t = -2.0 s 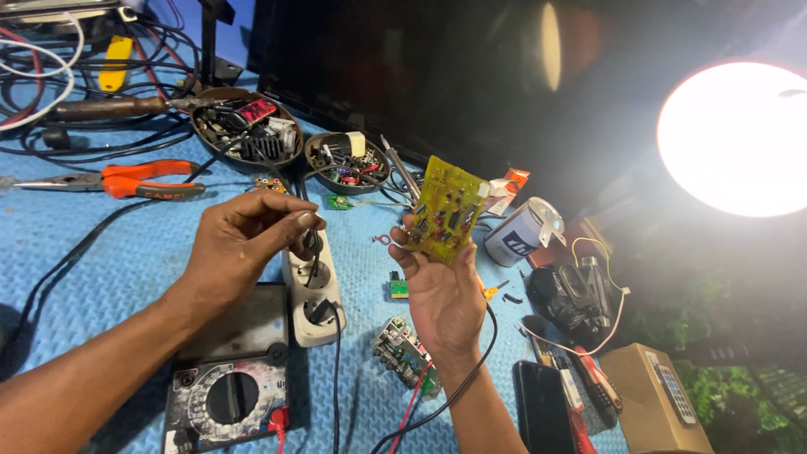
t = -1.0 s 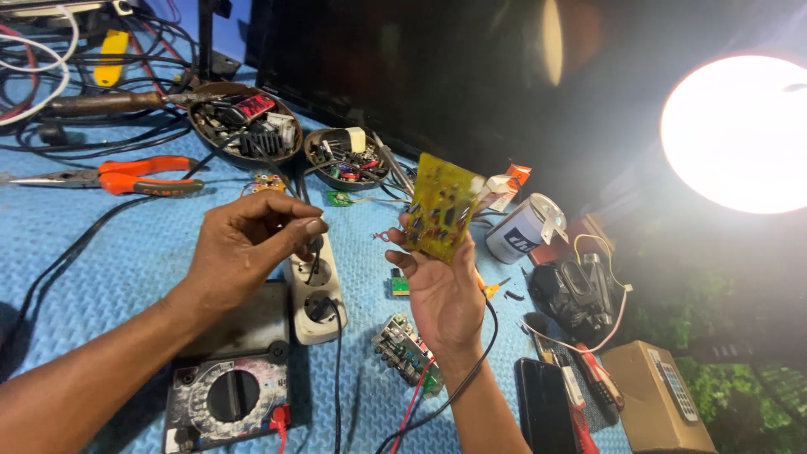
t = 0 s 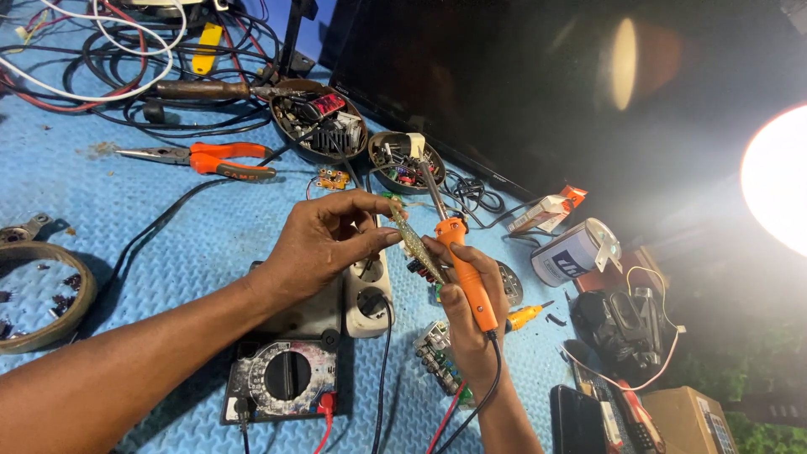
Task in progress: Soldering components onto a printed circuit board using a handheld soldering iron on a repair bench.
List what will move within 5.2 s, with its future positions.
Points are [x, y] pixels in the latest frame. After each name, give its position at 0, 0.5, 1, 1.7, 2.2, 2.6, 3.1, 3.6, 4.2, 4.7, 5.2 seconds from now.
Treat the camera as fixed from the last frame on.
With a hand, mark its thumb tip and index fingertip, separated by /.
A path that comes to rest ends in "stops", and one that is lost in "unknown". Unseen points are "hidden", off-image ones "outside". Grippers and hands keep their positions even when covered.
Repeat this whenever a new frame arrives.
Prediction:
orange-handled soldering iron: [454, 240] [451, 238] [452, 237] [451, 233] [461, 234] [484, 245] [482, 247] [484, 248] stops
left hand: [396, 239]/[398, 214] [389, 229]/[395, 213] [397, 236]/[400, 206] [393, 223]/[391, 212] [384, 218]/[390, 207] [379, 216]/[390, 204] [381, 218]/[391, 209] [378, 216]/[389, 210] [382, 229]/[396, 208] stops
right hand: [448, 288]/[452, 249] [437, 288]/[447, 253] [453, 282]/[457, 247] [439, 282]/[452, 245] [423, 288]/[455, 253] [413, 287]/[471, 263] [410, 289]/[464, 266] stops

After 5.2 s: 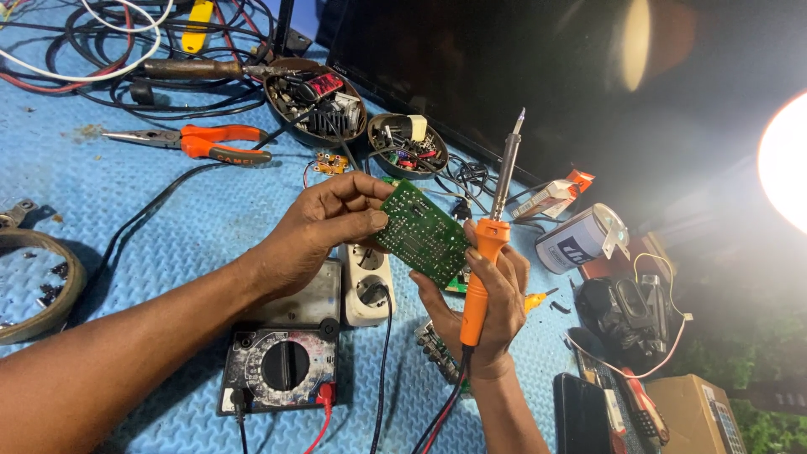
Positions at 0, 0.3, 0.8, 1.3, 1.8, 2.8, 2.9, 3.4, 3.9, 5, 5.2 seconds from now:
green and yellow circuit board: [422, 233] [423, 232] [423, 232] [423, 232] [423, 232] [420, 228] [419, 224] [409, 194] [395, 174] [401, 171] [402, 171]
orange-handled soldering iron: [492, 235] [492, 235] [492, 235] [491, 234] [491, 235] [488, 228] [491, 228] [476, 250] [431, 257] stops
left hand: [378, 217]/[392, 197] [380, 220]/[393, 197] [379, 217]/[392, 197] [381, 218]/[394, 197] [380, 218]/[394, 195] [380, 221]/[385, 189] [381, 216]/[383, 187] [373, 197]/[364, 176] [360, 182]/[349, 163] stops
right hand: [413, 273]/[467, 256] [414, 272]/[468, 256] [414, 271]/[467, 253] [415, 271]/[467, 254] [414, 273]/[465, 255] [415, 267]/[464, 247] [416, 267]/[464, 247] [466, 286]/[480, 270] [431, 291]/[433, 274] stops

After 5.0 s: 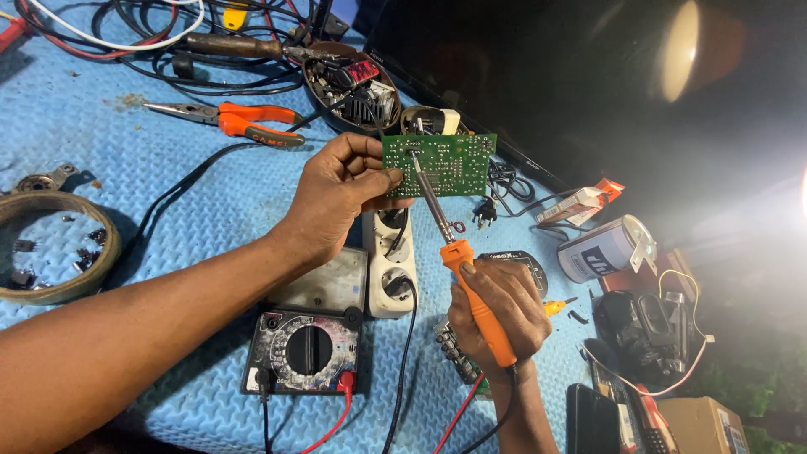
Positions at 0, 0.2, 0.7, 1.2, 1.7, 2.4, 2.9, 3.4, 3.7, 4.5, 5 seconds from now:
orange-handled soldering iron: [456, 255] [459, 254] [463, 253] [464, 253] [463, 253] [464, 254] [465, 254] [466, 254] [479, 251] [468, 253] [466, 253]
right hand: [456, 286]/[458, 271] [458, 285]/[460, 270] [466, 284]/[468, 265] [465, 286]/[467, 268] [464, 283]/[468, 264] [466, 285]/[468, 267] [465, 285]/[469, 267] [466, 284]/[470, 266] [482, 284]/[486, 266] [468, 282]/[472, 267] [466, 283]/[470, 265]

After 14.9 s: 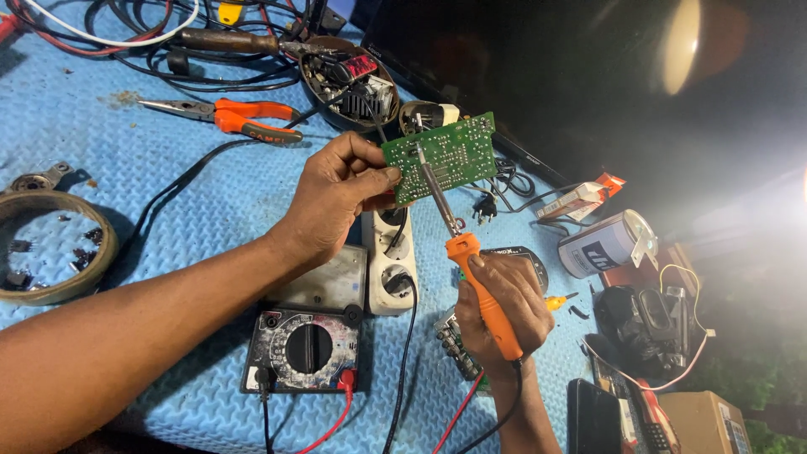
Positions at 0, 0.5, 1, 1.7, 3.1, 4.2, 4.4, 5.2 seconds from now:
orange-handled soldering iron: [462, 248] [458, 250] [462, 249] [460, 250] [472, 246] [483, 250] [480, 251] [477, 249]
right hand: [464, 282]/[467, 262] [460, 285]/[464, 264] [463, 284]/[467, 263] [462, 283]/[465, 262] [472, 276]/[477, 258] [481, 288]/[490, 266] [481, 286]/[487, 266] [475, 281]/[482, 263]

